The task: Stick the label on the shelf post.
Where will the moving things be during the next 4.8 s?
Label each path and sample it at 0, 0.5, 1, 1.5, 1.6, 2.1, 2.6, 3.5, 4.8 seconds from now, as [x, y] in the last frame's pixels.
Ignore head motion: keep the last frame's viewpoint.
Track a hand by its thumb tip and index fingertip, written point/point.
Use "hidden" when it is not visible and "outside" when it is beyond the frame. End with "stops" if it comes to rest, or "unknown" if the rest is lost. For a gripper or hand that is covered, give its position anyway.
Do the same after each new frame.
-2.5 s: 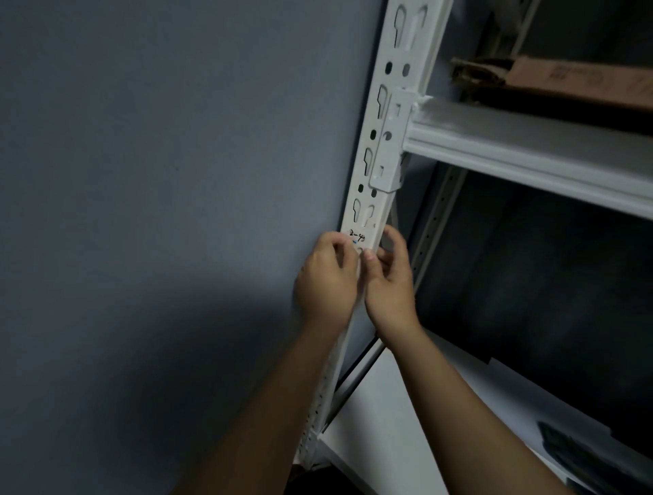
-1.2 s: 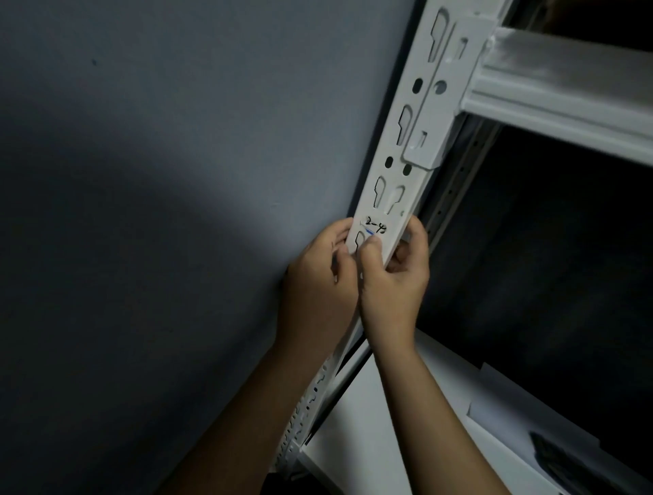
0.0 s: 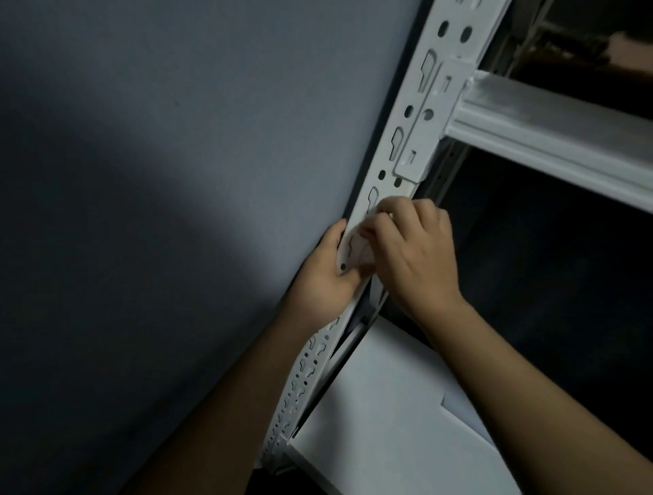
left hand: [375, 267]/[367, 225] [362, 267]/[362, 225] [369, 262]/[355, 222] [344, 250]/[343, 222] [341, 244]/[343, 220] [360, 225]/[359, 223] [359, 227]/[359, 229] [373, 227]/[363, 229] [371, 225]/[361, 228]
right hand: [378, 222]/[377, 220] [387, 225]/[377, 216] [388, 218]/[378, 222] [383, 235]/[384, 229] [393, 230]/[406, 212] [387, 225]/[392, 202] stops

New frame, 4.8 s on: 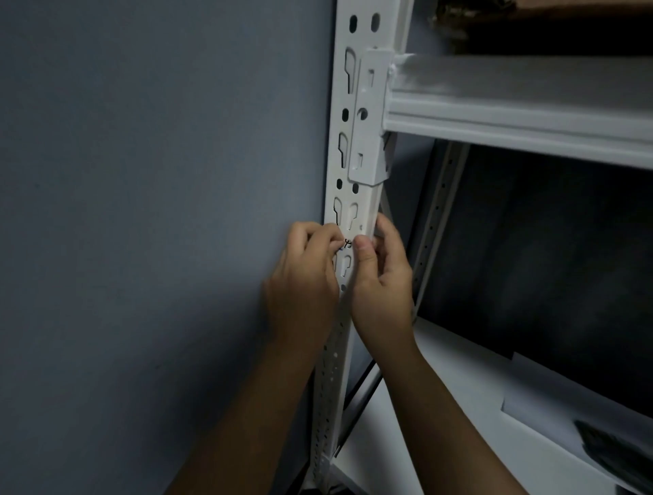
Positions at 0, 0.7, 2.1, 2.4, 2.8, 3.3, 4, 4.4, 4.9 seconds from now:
left hand: [338, 238]/[336, 240] [336, 238]/[337, 242] [332, 254]/[325, 262] [321, 254]/[333, 263] [328, 272]/[334, 274] [326, 232]/[327, 219] [328, 232]/[325, 240] [327, 229]/[317, 239] [332, 237]/[319, 250]
right hand: [359, 236]/[367, 209] [358, 236]/[368, 208] [358, 238]/[361, 209] [373, 252]/[385, 218] [337, 281]/[333, 270] [369, 249]/[376, 234] [359, 249]/[373, 226] stops

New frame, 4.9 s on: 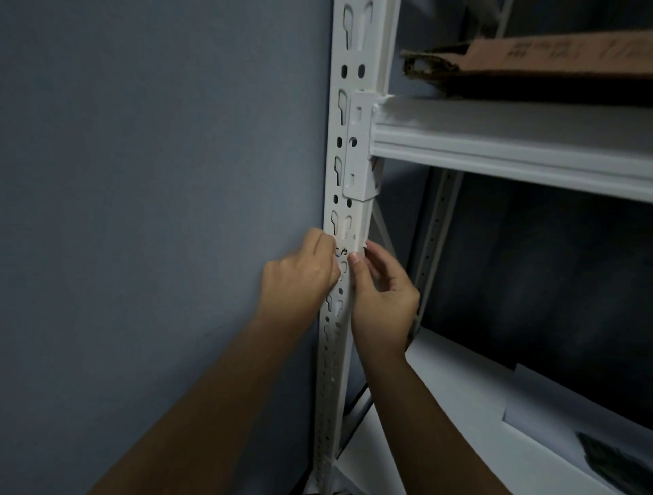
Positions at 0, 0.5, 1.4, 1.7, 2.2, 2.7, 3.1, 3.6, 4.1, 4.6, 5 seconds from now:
left hand: [330, 245]/[318, 257] [326, 235]/[322, 233] [327, 241]/[319, 252] [331, 245]/[320, 254] [330, 254]/[323, 252] [324, 246]/[325, 247] [330, 246]/[327, 249] [341, 270]/[343, 268] [337, 262]/[342, 260] [330, 257]/[346, 257] [331, 261]/[339, 264]
right hand: [353, 256]/[365, 239] [363, 254]/[362, 244] [364, 258]/[363, 249] [363, 260]/[363, 250] [363, 262]/[363, 250] [362, 262]/[362, 251] [361, 260]/[360, 251] [355, 259]/[346, 250] [349, 261]/[340, 253] [338, 262]/[330, 252] [332, 263]/[322, 256]

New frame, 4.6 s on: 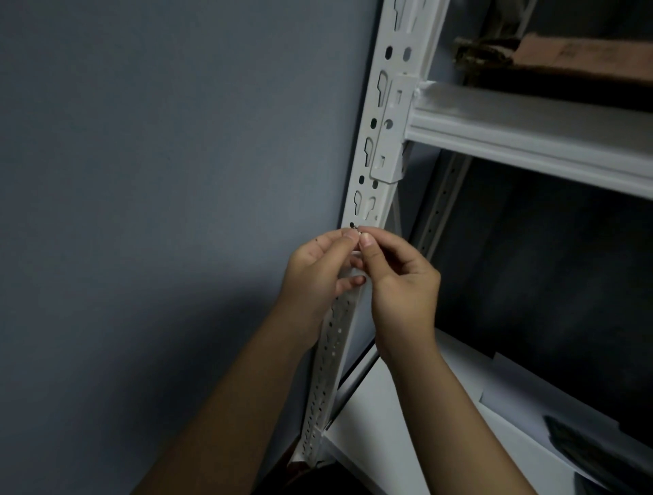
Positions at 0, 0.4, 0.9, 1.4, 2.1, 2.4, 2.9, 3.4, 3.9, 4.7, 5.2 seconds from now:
left hand: [355, 234]/[370, 236] [357, 237]/[366, 241] [368, 234]/[381, 237] [367, 249]/[375, 253] [341, 239]/[349, 232] [347, 231]/[353, 224] [354, 241]/[350, 232] [356, 241]/[363, 243] [359, 245]/[372, 250] [357, 234]/[350, 228] [350, 236]/[349, 241]
right hand: [364, 239]/[359, 229] [358, 240]/[348, 233] [373, 244]/[369, 235] [370, 258]/[365, 250] [387, 229]/[384, 227] [388, 225]/[382, 224] [387, 233]/[380, 232] [367, 249]/[365, 246] [366, 252]/[364, 241] [382, 237]/[378, 233] [382, 237]/[377, 236]

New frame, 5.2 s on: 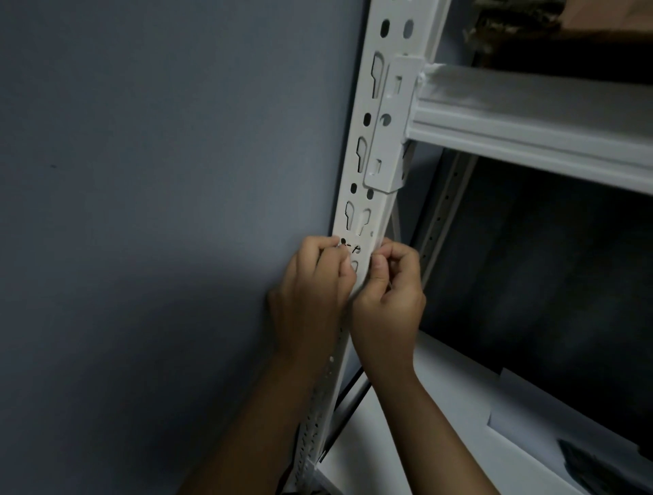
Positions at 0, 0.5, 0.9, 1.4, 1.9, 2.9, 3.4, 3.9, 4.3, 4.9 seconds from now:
small white handwritten label: [351, 248] [351, 247] [352, 247] [351, 247] [351, 246] [352, 246] [352, 247] [355, 297] [343, 308] [328, 288]
left hand: [341, 255]/[340, 260] [343, 256]/[339, 254] [341, 255]/[340, 256] [341, 253]/[335, 260] [342, 256]/[339, 255] [334, 243]/[333, 251] [326, 245]/[326, 246] [342, 291]/[354, 293] [332, 306]/[343, 315] [321, 280]/[336, 282]
right hand: [380, 256]/[373, 256] [380, 257]/[370, 255] [381, 259]/[372, 256] [381, 260]/[371, 259] [381, 262]/[373, 259] [382, 264]/[373, 262] [375, 271]/[367, 270] [364, 295]/[360, 281] [352, 317]/[342, 307] [343, 285]/[330, 276]

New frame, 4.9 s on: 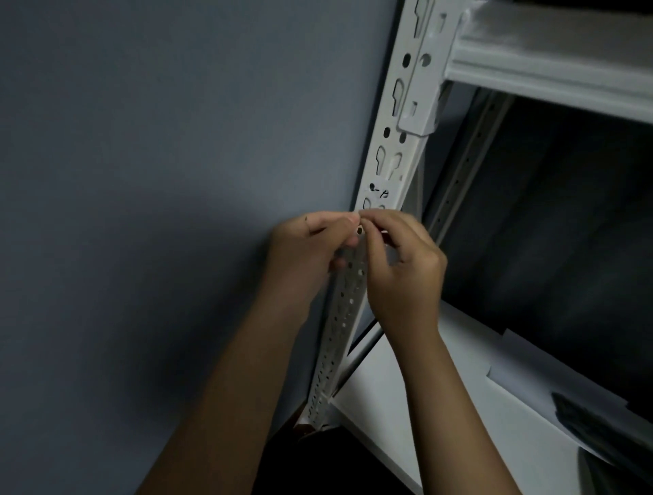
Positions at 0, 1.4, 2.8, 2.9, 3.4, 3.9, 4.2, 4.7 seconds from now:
small white handwritten label: [359, 225] [378, 192] stops
left hand: [353, 217]/[367, 218] [360, 188]/[366, 188] [363, 189]/[364, 189] [362, 189]/[365, 191] [359, 185]/[361, 196] [362, 193]/[360, 199] [359, 195]/[360, 201] [363, 193]/[367, 198]
right hand: [373, 224]/[361, 216] [404, 201]/[404, 194] stops

